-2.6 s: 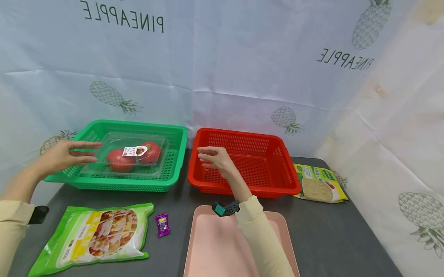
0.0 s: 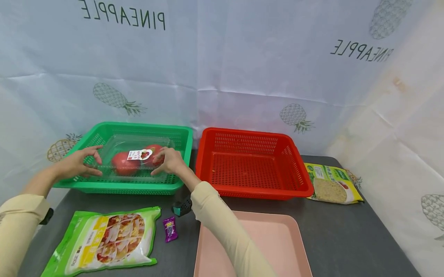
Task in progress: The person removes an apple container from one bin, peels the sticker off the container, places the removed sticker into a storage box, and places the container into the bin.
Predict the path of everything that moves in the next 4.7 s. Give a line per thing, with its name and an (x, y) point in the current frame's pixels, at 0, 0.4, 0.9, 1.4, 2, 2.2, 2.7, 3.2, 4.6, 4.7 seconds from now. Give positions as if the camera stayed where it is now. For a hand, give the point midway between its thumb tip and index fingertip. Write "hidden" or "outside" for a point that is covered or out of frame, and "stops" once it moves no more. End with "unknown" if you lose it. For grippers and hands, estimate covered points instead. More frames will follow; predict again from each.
clear plastic container of red fruit: (136, 158) (137, 158) (137, 157) (135, 156) (131, 150) (129, 148) (131, 145) (142, 148) (186, 184) (189, 187)
white fruit label sticker: (139, 155) (140, 154) (140, 154) (138, 153) (135, 145) (134, 142) (136, 138) (147, 142) (195, 179) (197, 183)
left hand: (97, 172) (96, 172) (97, 173) (93, 172) (86, 167) (85, 166) (83, 166) (91, 173) (143, 199) (144, 202)
right hand: (150, 170) (151, 171) (150, 169) (148, 165) (147, 155) (147, 154) (153, 150) (166, 158) (220, 202) (222, 207)

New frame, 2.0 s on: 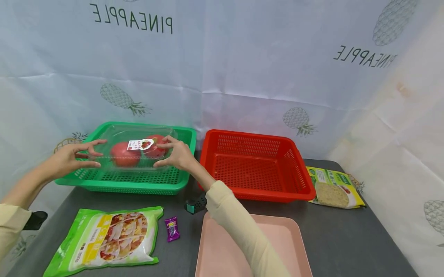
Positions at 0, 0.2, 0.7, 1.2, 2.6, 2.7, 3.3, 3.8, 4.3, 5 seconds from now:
clear plastic container of red fruit: (137, 149) (135, 148) (137, 145) (148, 148) (191, 184) (193, 187) (203, 206) (208, 215) (215, 232) (227, 243)
white fruit label sticker: (140, 145) (140, 142) (142, 138) (153, 142) (199, 179) (201, 183) (211, 203) (217, 212) (224, 227) (236, 246)
left hand: (93, 166) (92, 164) (90, 165) (98, 172) (148, 197) (150, 201) (160, 220) (159, 254) (167, 270) outside
right hand: (152, 155) (152, 154) (158, 150) (171, 158) (223, 202) (225, 207) (236, 232) (245, 243) (256, 262) outside

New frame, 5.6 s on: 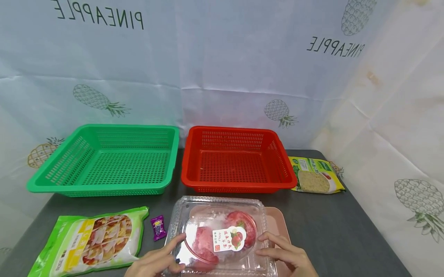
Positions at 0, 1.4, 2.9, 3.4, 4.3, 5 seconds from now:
clear plastic container of red fruit: (219, 238) (228, 242) stops
white fruit label sticker: (229, 239) (236, 243) stops
right hand: (262, 269) (268, 273) (248, 233) (246, 237) (246, 242) (245, 242)

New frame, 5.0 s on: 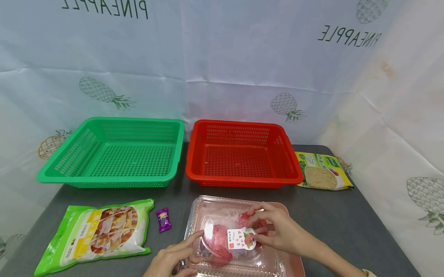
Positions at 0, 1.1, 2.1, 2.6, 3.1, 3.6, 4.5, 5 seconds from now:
clear plastic container of red fruit: (234, 238) (234, 238) (236, 238) (236, 237) (236, 237) (233, 235) (233, 234) (227, 228)
white fruit label sticker: (241, 239) (241, 239) (246, 233) (247, 233) (250, 225) (259, 222) (265, 226) (281, 222)
left hand: (199, 274) (199, 274) (201, 272) (200, 272) (199, 272) (196, 265) (201, 260) (186, 255)
right hand: (249, 238) (250, 242) (255, 237) (256, 236) (258, 231) (268, 227) (274, 230) (290, 226)

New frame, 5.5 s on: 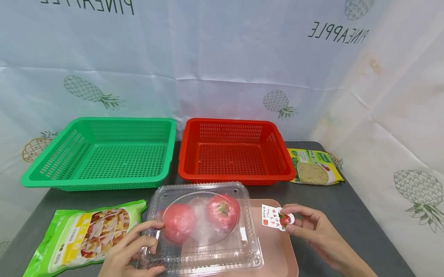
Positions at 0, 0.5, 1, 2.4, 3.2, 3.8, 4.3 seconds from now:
clear plastic container of red fruit: (201, 227) (188, 231) (178, 233) (162, 235) (163, 233) (166, 234) (168, 235)
white fruit label sticker: (277, 218) (273, 221) (261, 226) (243, 238) stops
left hand: (162, 263) (146, 270) outside (112, 269) outside outside outside
right hand: (286, 223) (281, 224) (267, 229) (248, 242) (246, 244) (247, 244) (253, 244)

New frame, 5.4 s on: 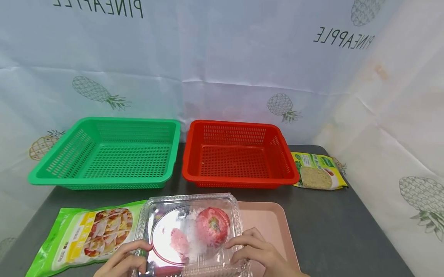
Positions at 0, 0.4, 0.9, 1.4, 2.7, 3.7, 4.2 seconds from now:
clear plastic container of red fruit: (191, 236) (191, 230) (198, 228) (210, 212) (233, 155) (238, 147) (238, 150)
left hand: (145, 276) (149, 273) (161, 258) (172, 241) (205, 169) (218, 157) (215, 161)
right hand: (234, 273) (236, 263) (240, 255) (253, 243) (271, 180) (268, 160) (267, 162)

